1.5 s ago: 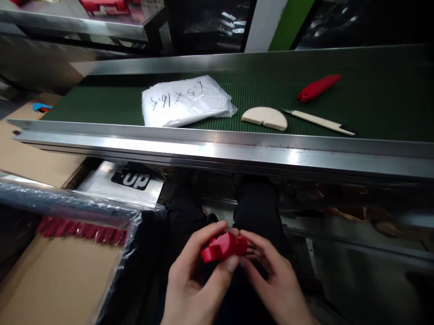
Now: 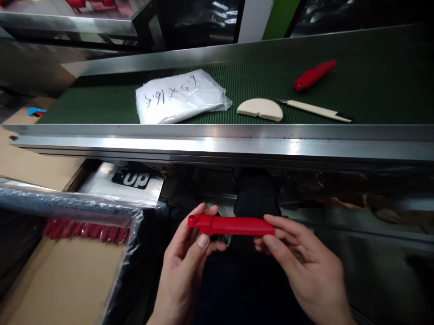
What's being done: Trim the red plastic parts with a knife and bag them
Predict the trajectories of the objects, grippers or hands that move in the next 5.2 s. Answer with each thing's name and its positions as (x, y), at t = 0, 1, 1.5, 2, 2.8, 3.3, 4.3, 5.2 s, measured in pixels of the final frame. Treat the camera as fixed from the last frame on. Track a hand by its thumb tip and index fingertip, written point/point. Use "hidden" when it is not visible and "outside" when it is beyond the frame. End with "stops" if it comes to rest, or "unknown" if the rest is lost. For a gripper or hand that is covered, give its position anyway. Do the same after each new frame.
red plastic handle shell: (231, 226) (217, 232) hidden hidden (193, 300) (197, 303) (202, 304) (204, 306)
cream-handled trimming knife: (315, 110) (315, 110) (315, 110) (329, 82) (257, 233) (257, 235) (260, 238) (264, 243)
left hand: (207, 229)/(202, 207) (198, 243)/(183, 209) unknown
right hand: (267, 237)/(266, 217) (269, 237)/(265, 215) (277, 171)/(260, 170) (324, 83)/(310, 86) (244, 249)/(205, 243) (241, 253)/(208, 246) (246, 252)/(214, 248) (246, 255)/(215, 248)

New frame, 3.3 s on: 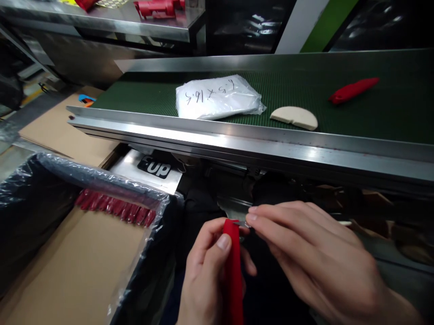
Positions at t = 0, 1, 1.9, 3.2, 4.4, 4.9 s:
red plastic handle shell: (233, 271) (236, 273) (238, 275) (212, 253) (225, 261) (229, 257)
cream-handled trimming knife: (293, 223) (295, 226) (299, 232) (270, 237) (272, 228) (275, 228)
left hand: (228, 229)/(238, 229) (232, 231)/(243, 231) (232, 230)/(244, 230) (229, 217)/(224, 214) (253, 246)/(244, 240) (249, 246)/(249, 241)
right hand: (277, 236)/(249, 223) (281, 235)/(253, 227) (281, 239)/(253, 227) (291, 251)/(273, 239) (279, 239)/(257, 226) (277, 237)/(255, 223)

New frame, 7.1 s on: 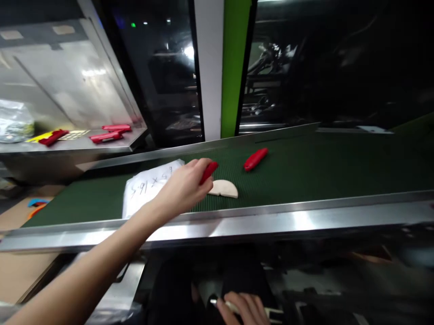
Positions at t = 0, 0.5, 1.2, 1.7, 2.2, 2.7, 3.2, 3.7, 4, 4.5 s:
red plastic handle shell: (207, 172) (219, 171) (231, 170) stops
red plastic handle shell: (256, 159) (259, 153) outside outside outside outside outside outside outside outside
cream-handled trimming knife: hidden hidden (255, 306) outside outside outside outside outside outside outside
left hand: (211, 178)/(211, 170) (259, 158)/(253, 149) outside/(185, 295) outside outside outside outside outside outside outside

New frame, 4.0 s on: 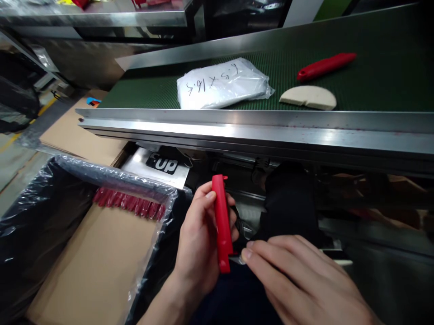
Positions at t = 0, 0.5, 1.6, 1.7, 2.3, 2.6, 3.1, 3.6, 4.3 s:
red plastic handle shell: (222, 224) (240, 252) (241, 253) (241, 254) (245, 265) (239, 269) (242, 271) (243, 277) (231, 224)
cream-handled trimming knife: (292, 260) (304, 208) (302, 215) (303, 216) (309, 211) (312, 208) (314, 205) (277, 205) (290, 262)
left hand: (215, 191)/(222, 186) (262, 228)/(247, 219) (253, 232)/(258, 224) (254, 232)/(259, 224) (242, 241)/(273, 243) (235, 230)/(268, 246) (241, 233)/(274, 253) (245, 237)/(283, 255) (216, 190)/(231, 181)
right hand: (270, 269)/(247, 260) (289, 226)/(266, 207) (286, 233)/(264, 215) (286, 234)/(265, 216) (297, 213)/(279, 199) (295, 236)/(268, 224) (289, 238)/(266, 227) (301, 217)/(285, 204) (280, 274)/(246, 268)

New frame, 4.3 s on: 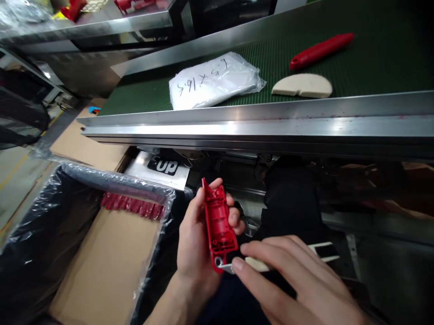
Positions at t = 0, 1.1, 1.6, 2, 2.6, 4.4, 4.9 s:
red plastic handle shell: (219, 225) (220, 220) (202, 208) (202, 214) (197, 193) hidden hidden
cream-handled trimming knife: (271, 264) (273, 254) outside (391, 71) (392, 80) stops
left hand: (207, 191)/(223, 180) (208, 186)/(223, 174) (204, 199)/(201, 183) (197, 197)/(194, 188) (177, 186)/(181, 179) unknown
right hand: (270, 274)/(235, 269) (249, 284)/(238, 262) outside (373, 44)/(362, 40) (225, 198)/(220, 187) (204, 125)/(199, 125) (229, 80)/(237, 79)

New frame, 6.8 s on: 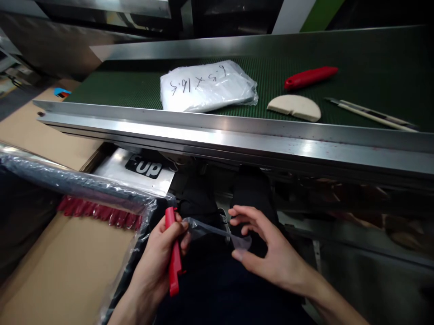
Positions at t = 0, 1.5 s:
red plastic handle shell: (174, 251) (231, 246)
small clear plastic bag: (216, 232) (227, 233)
left hand: (191, 220)/(181, 222) (221, 249)/(223, 219)
right hand: (239, 249)/(234, 214) (230, 251)/(223, 247)

